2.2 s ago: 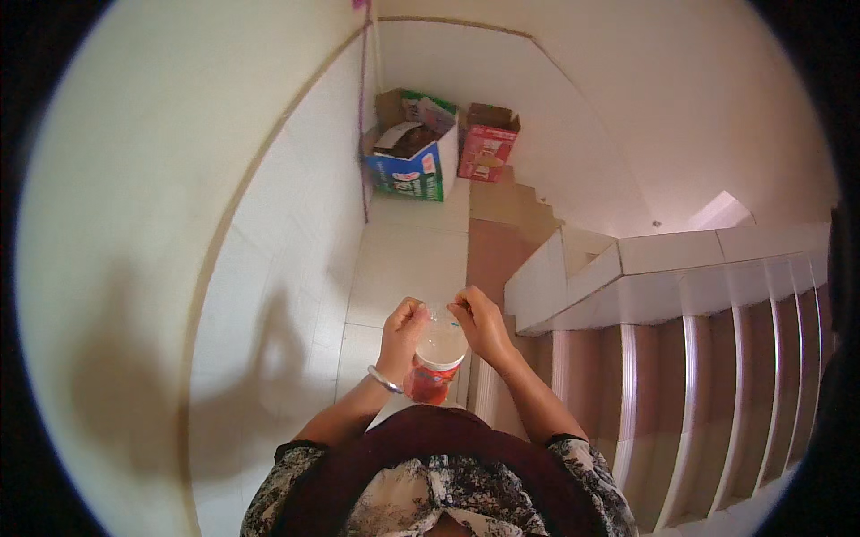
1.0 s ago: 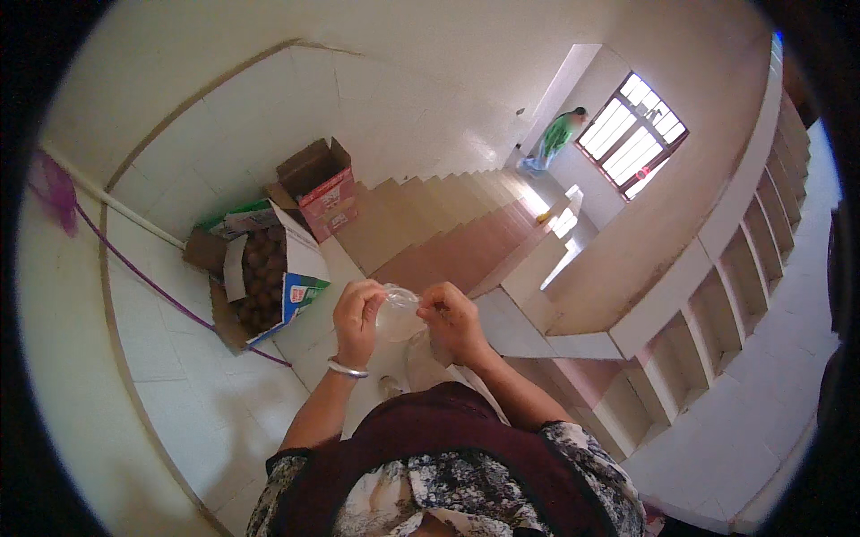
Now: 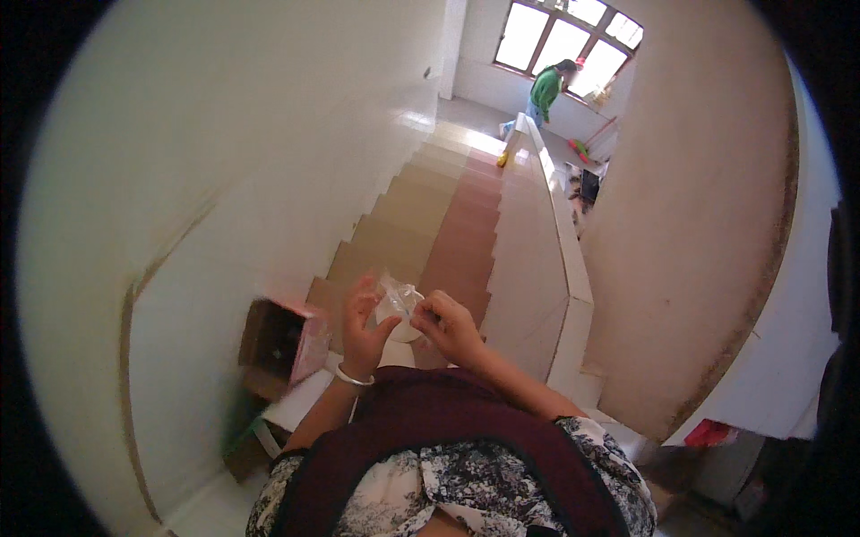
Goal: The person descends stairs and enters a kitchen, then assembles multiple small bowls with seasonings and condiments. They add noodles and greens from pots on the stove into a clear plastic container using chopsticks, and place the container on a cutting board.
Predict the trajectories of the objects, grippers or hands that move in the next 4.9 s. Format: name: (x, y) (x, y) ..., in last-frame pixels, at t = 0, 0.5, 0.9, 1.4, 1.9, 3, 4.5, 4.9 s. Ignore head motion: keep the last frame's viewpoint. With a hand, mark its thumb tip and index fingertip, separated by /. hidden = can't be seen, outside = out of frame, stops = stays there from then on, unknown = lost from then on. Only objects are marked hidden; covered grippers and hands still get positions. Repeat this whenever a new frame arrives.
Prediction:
stack of paper cups in red and clear plastic sleeve: (402, 311) (400, 230) (462, 200) (492, 193) (464, 132) (492, 126) (495, 106) (499, 105)
left hand: (398, 317)/(382, 297) (392, 229)/(392, 222) (455, 198)/(457, 195) (482, 184)/(484, 184) (458, 126)/(458, 126) (488, 121)/(488, 120) (496, 103)/(495, 106) (500, 105)/(501, 105)
right hand: (414, 319)/(420, 313) (400, 241)/(406, 240) (460, 208)/(466, 207) (573, 264)/(583, 269) (584, 274)/(590, 284) (501, 130)/(502, 131) (496, 110)/(496, 112) (501, 107)/(500, 109)

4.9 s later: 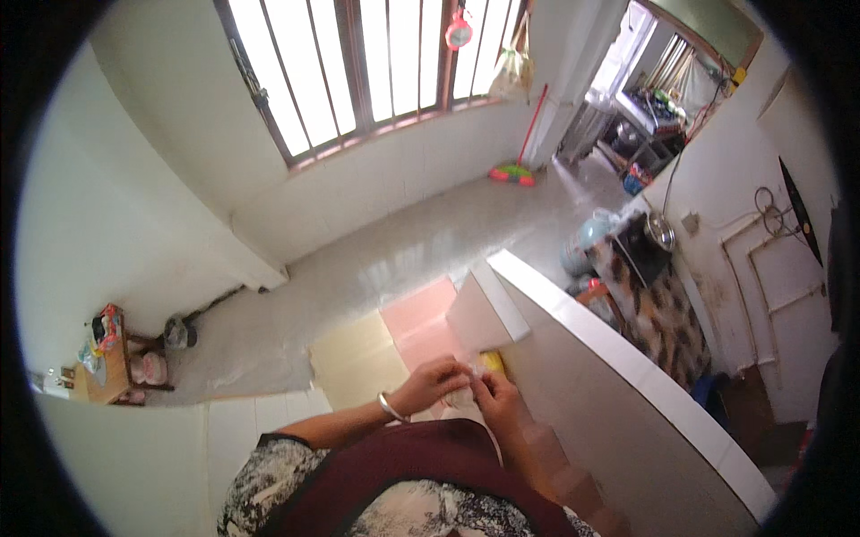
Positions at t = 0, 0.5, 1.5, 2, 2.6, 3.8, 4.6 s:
stack of paper cups in red and clear plastic sleeve: (461, 381) (402, 275) (399, 209) (445, 167) (505, 138) (611, 142) (664, 152)
left hand: (466, 385)/(467, 376) (417, 280)/(415, 278) (413, 199)/(414, 203) (444, 160)/(443, 163) (509, 130)/(506, 134) (610, 140)/(609, 137) (666, 149)/(666, 151)
right hand: (473, 382)/(475, 389) (435, 277)/(434, 281) (416, 205)/(419, 202) (449, 166)/(451, 167) (511, 141)/(507, 143) (622, 150)/(620, 149) (666, 153)/(668, 154)

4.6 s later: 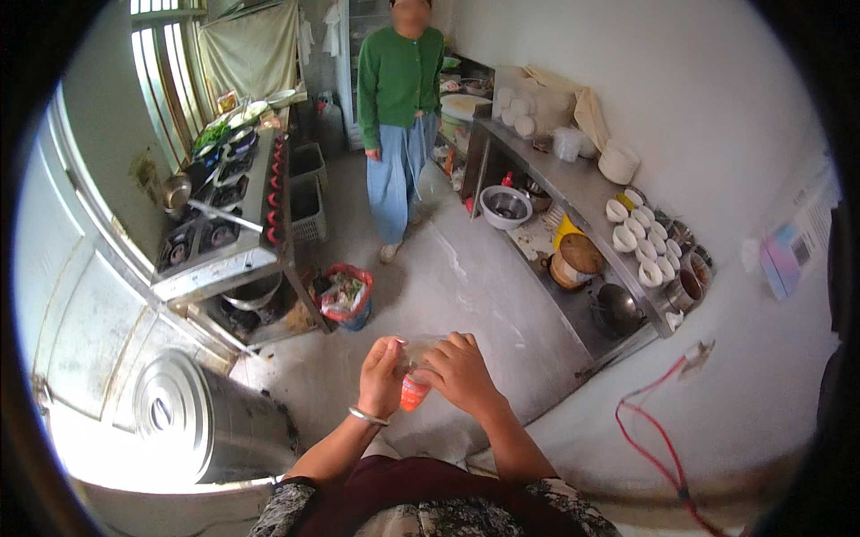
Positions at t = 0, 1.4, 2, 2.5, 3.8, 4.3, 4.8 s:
stack of paper cups in red and clear plastic sleeve: (417, 376) (548, 107) (542, 131) (562, 103) (560, 136) (572, 143) (571, 140)
yellow paper cup with white interior: hidden hidden hidden hidden (565, 146) (579, 137) (586, 121)
left hand: (391, 343)/(401, 346) (537, 99)/(541, 102) (531, 114)/(534, 117) (552, 117)/(554, 121) (559, 154)/(556, 142) (569, 165)/(566, 152) (571, 160)/(567, 150)
right hand: (421, 372)/(429, 363) (563, 119)/(562, 115) (563, 165)/(575, 167) (572, 113)/(573, 109) (574, 153)/(576, 150) (588, 134)/(591, 137) (595, 122)/(597, 122)

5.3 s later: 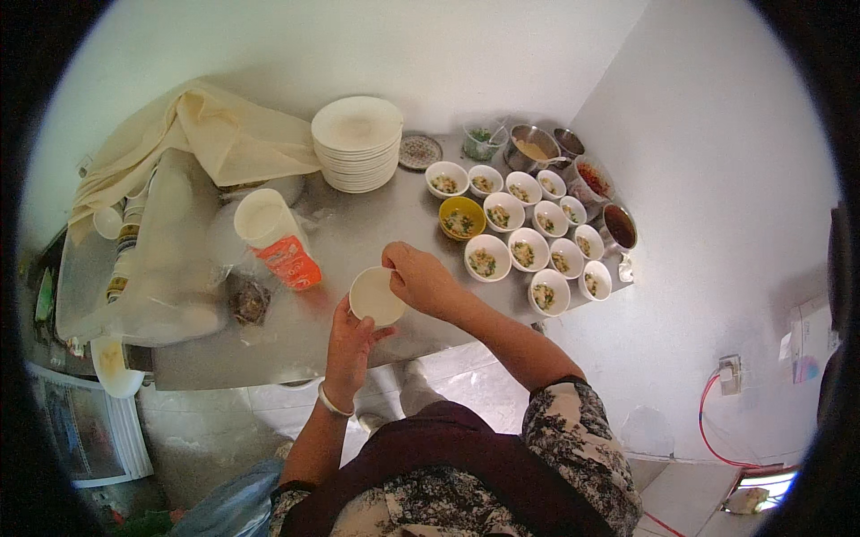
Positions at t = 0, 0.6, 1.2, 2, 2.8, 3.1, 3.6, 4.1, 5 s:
yellow paper cup with white interior: (378, 298) (449, 156) (466, 127) (457, 131) (463, 134) (460, 133) (475, 136) (499, 155) (510, 158)
small metal spoon: (493, 134) (498, 135) (499, 121) (506, 130) (488, 130) (499, 133) (523, 103) (535, 152) (551, 140)
left hand: (363, 317)/(360, 295) (438, 161)/(440, 163) (463, 128)/(458, 133) (457, 132)/(440, 135) (458, 137)/(455, 140) (459, 135)/(450, 138) (475, 135)/(458, 140) (497, 154)/(481, 156) (508, 155)/(494, 157)
right hand: (396, 272)/(391, 261) (495, 144)/(492, 141) (495, 137)/(494, 137) (499, 142)/(498, 143) (484, 147)/(483, 148) (495, 144)/(494, 144) (525, 127)/(523, 125) (536, 161)/(535, 162) (553, 157)/(551, 154)

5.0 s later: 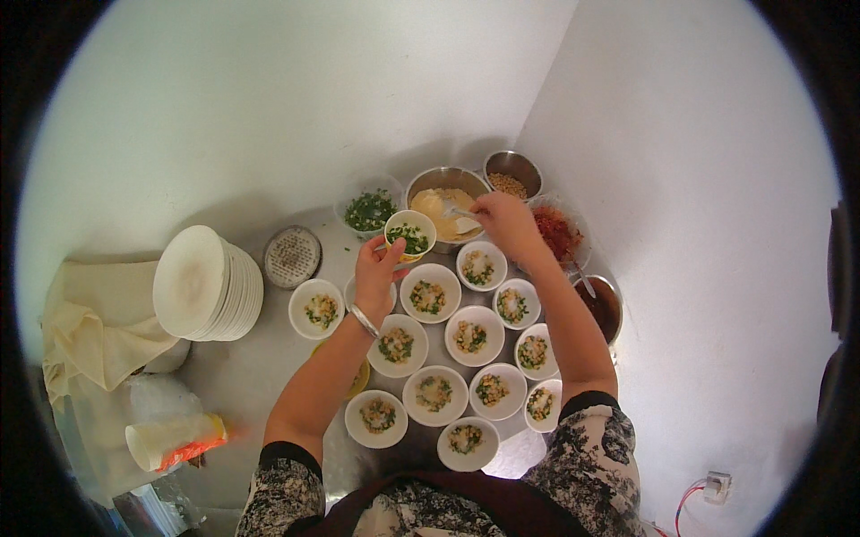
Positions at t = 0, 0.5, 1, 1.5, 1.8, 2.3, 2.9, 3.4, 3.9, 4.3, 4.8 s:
yellow paper cup with white interior: (410, 236) (403, 238) (405, 254) (416, 242) (432, 237) (472, 255) (500, 317) (535, 320) (546, 327) stops
small metal spoon: (460, 211) (424, 204) (393, 213) stops
metal sauce spoon: (590, 289) (590, 289) (590, 289) hidden hidden hidden (590, 290) (577, 322) (598, 325) (598, 332) (588, 342)
left hand: (400, 241)/(389, 237) (383, 244)/(380, 243) (382, 260)/(385, 258) (394, 247)/(395, 245) (410, 239)/(413, 240) (453, 253)/(454, 254) (479, 312)/(482, 316) (516, 316)/(517, 317) (535, 326)/(527, 320) stops
right hand: (481, 219)/(477, 212) (460, 225)/(449, 215) (434, 188)/(435, 185) (500, 191)/(496, 189) (499, 189)/(494, 184) (486, 229)/(477, 222) (590, 304)/(595, 282) (581, 326)/(574, 322) (597, 315)/(596, 319) (600, 322)/(596, 327) (598, 356)/(597, 349)

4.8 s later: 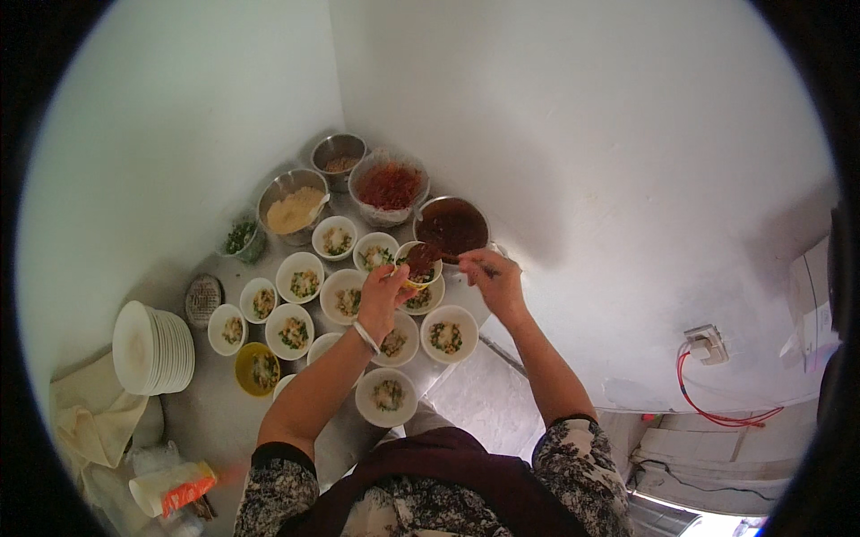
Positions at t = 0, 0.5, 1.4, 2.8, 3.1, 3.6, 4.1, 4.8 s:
yellow paper cup with white interior: (419, 266) (408, 264) (386, 251) (356, 221) (361, 213) (356, 215) (323, 267) outside
metal sauce spoon: (441, 255) (461, 241) (423, 218) (415, 237) (415, 237) (415, 237) hidden hidden
long metal chili spoon: (411, 208) (411, 208) (411, 208) (426, 192) (409, 203) (408, 190) (408, 205) hidden
left hand: (403, 267)/(401, 268) (395, 268)/(395, 266) (371, 256)/(374, 257) (345, 225)/(348, 228) (348, 216)/(352, 221) (339, 225)/(340, 224) (307, 289)/(311, 284) outside
right hand: (465, 265)/(463, 260) (458, 233)/(461, 236) (439, 235)/(436, 214) (453, 190)/(444, 191) (451, 205)/(442, 207) (439, 191)/(434, 194) (432, 195)/(426, 186) (294, 528)/(290, 528)

